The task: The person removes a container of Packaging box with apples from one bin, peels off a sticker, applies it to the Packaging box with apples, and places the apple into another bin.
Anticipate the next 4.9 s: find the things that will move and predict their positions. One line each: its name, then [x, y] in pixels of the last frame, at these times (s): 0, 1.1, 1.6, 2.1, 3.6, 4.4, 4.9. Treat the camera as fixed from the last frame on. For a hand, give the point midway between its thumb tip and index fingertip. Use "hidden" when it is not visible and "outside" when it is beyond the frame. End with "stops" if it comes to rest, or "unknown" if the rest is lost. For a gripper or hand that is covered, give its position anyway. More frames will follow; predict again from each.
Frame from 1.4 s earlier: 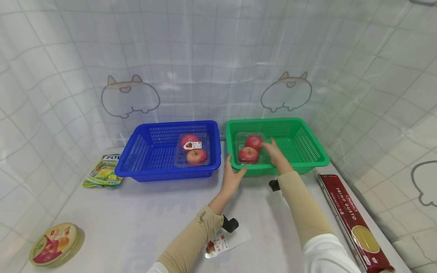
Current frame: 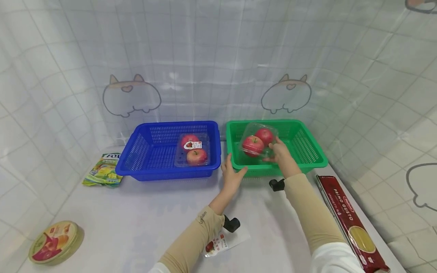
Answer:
clear plastic box of two apples: [258, 142] [246, 144] [242, 147] [236, 153] [223, 187] [221, 198] [221, 199]
left hand: [233, 159] [225, 145] [218, 149] [205, 151] [187, 183] [190, 196] [190, 196]
right hand: [269, 141] [256, 144] [258, 148] [263, 137] [243, 179] [239, 192] [239, 193]

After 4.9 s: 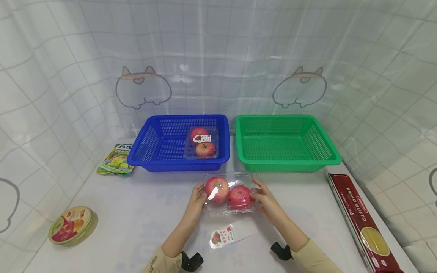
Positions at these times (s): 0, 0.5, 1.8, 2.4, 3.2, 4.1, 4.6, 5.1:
white fruit label sticker: [222, 236] [222, 236] [222, 217] [222, 199] [223, 217] [223, 198] [223, 190] [225, 185]
white sticker backing paper: [232, 232] [232, 232] [228, 217] [229, 205] [236, 221] [235, 240] stops
left hand: [198, 189] [194, 206] [213, 215] [211, 190] [218, 211] [216, 187] [211, 174] [216, 167]
right hand: [246, 188] [252, 186] [221, 209] [229, 195] [227, 206] [225, 187] [225, 181] [223, 186]

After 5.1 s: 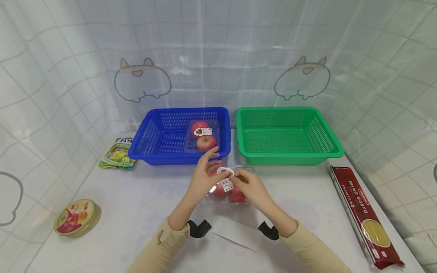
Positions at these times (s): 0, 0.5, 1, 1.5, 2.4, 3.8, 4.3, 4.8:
clear plastic box of two apples: [229, 187] [229, 187] [229, 187] [229, 187] [228, 186] [238, 187] [239, 188] [230, 175]
white fruit label sticker: [226, 180] [229, 180] [229, 181] [230, 181] [230, 181] [242, 178] [244, 177] [232, 166]
left hand: [216, 161] [219, 176] [223, 181] [222, 182] [202, 172] [205, 177] [210, 182] [202, 177]
right hand: [224, 181] [227, 182] [228, 182] [229, 182] [248, 174] [254, 153] [253, 147] [259, 146]

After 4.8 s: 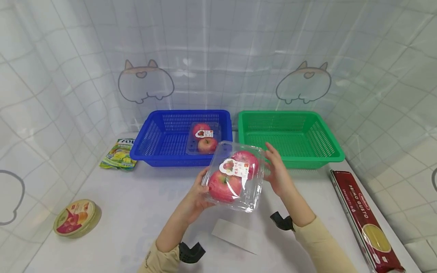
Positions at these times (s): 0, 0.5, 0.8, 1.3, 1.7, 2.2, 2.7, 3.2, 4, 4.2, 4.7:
clear plastic box of two apples: [236, 176] [221, 163] [219, 163] [212, 159] [203, 151] [190, 140] [178, 132] [170, 133] [171, 142] stops
white fruit label sticker: [234, 168] [221, 156] [218, 156] [210, 151] [203, 145] [190, 131] [177, 123] [169, 126] [171, 133] stops
left hand: [204, 178] [194, 172] [191, 171] [183, 167] [170, 160] [137, 155] [128, 155] stops
right hand: [261, 148] [240, 166] [234, 169] [225, 165] [216, 158] [203, 144] [186, 135] [176, 135] [177, 141] stops

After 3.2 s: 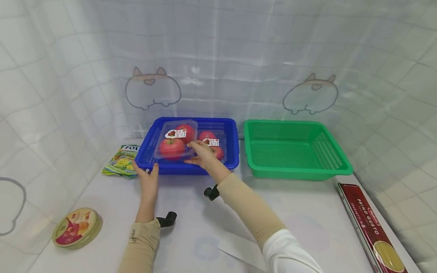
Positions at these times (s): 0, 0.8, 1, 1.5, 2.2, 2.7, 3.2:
clear plastic box of two apples: [177, 140] [175, 148] [176, 148] [175, 148] stops
white fruit label sticker: [176, 133] [176, 140] [176, 140] [174, 139] [173, 139] [172, 144] [172, 143]

